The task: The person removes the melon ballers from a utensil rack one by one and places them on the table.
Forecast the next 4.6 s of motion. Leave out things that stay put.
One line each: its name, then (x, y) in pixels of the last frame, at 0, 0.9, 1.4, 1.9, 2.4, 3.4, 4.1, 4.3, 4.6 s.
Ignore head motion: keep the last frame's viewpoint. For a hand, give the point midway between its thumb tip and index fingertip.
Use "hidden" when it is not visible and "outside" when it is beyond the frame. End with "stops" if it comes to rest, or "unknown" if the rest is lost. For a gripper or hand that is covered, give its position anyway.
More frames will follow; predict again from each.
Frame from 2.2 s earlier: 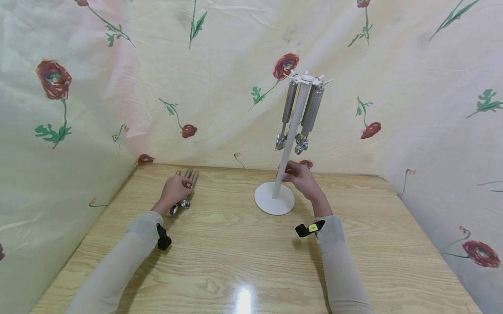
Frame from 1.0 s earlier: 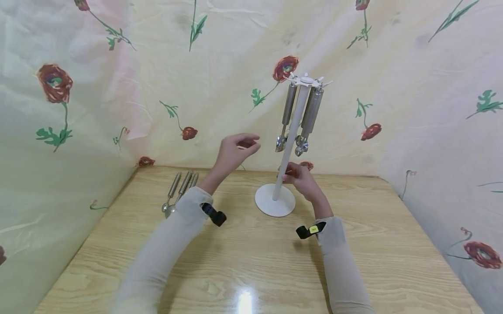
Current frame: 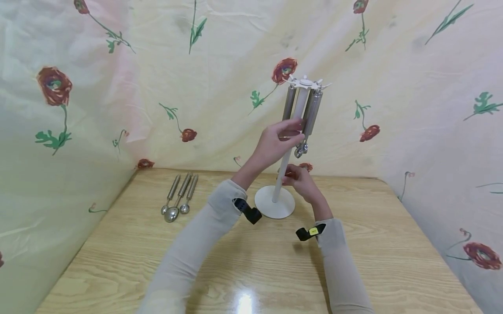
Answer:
small steel melon baller: (310, 121) (312, 127) (316, 124) (310, 126) (274, 145) (217, 167) (204, 180) (202, 185) (199, 188)
left hand: (312, 128) (318, 129) (323, 127) (314, 130) (283, 145) (226, 167) (214, 178) (212, 183) (209, 185)

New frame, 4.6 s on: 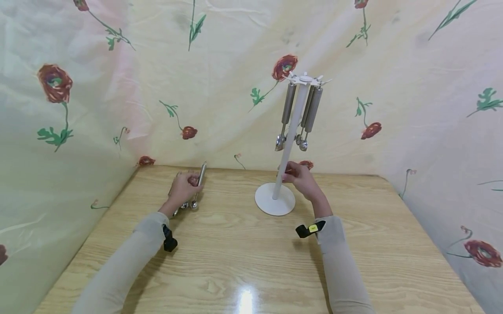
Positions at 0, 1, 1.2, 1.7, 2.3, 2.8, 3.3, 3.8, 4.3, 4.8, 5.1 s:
left hand: (210, 182) (210, 184) (210, 186) (211, 186) (213, 184) (225, 170) (255, 144) (281, 121) (288, 115) (294, 118) (293, 119)

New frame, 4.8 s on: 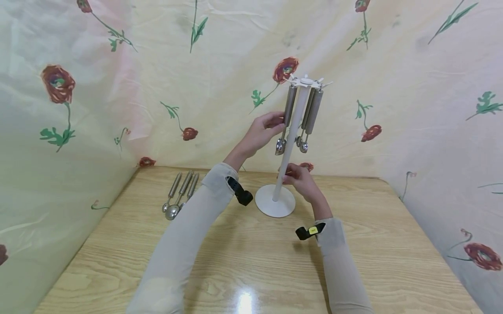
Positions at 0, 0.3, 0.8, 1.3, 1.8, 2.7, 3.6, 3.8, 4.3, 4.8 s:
large steel melon baller: (287, 120) (285, 121) (285, 122) (282, 117) (270, 130) (230, 153) (210, 181) (210, 182) (209, 186) (208, 190)
left hand: (294, 120) (294, 120) (295, 119) (292, 114) (278, 130) (240, 151) (220, 177) (220, 180) (220, 183) (219, 187)

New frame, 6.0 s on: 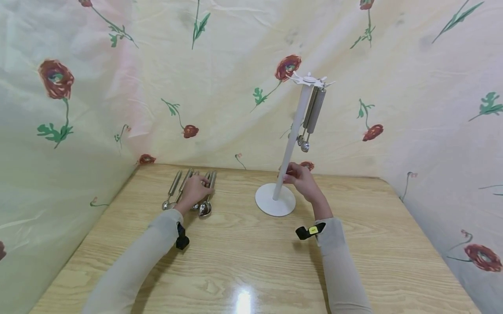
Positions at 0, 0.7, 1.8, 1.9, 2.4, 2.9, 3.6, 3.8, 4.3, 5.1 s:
medium steel melon baller: (313, 120) (313, 120) (313, 120) (313, 120) (313, 120) (313, 120) (301, 125) (302, 125) (306, 125) (294, 141)
left hand: (220, 188) (219, 186) (240, 161) (246, 158) (283, 133) (300, 126) (307, 128) (308, 128) (310, 127) (298, 142)

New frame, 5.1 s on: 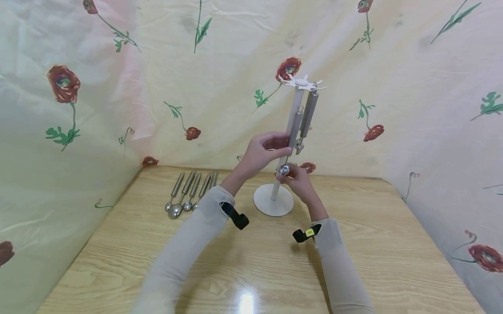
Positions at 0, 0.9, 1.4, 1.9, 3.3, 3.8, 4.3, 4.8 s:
medium steel melon baller: (293, 141) (238, 157) (224, 172) (222, 183) (220, 189) stops
left hand: (299, 142) (246, 157) (233, 172) (229, 182) (229, 187) (231, 188) stops

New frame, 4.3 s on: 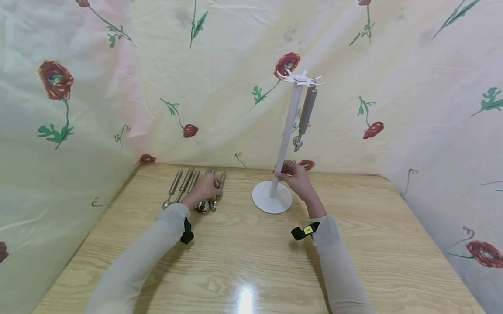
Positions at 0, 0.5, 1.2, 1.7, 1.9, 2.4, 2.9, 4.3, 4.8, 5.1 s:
left hand: (231, 188) (229, 188) (229, 189) (231, 182) (234, 176) (249, 158) (279, 136) (308, 130) stops

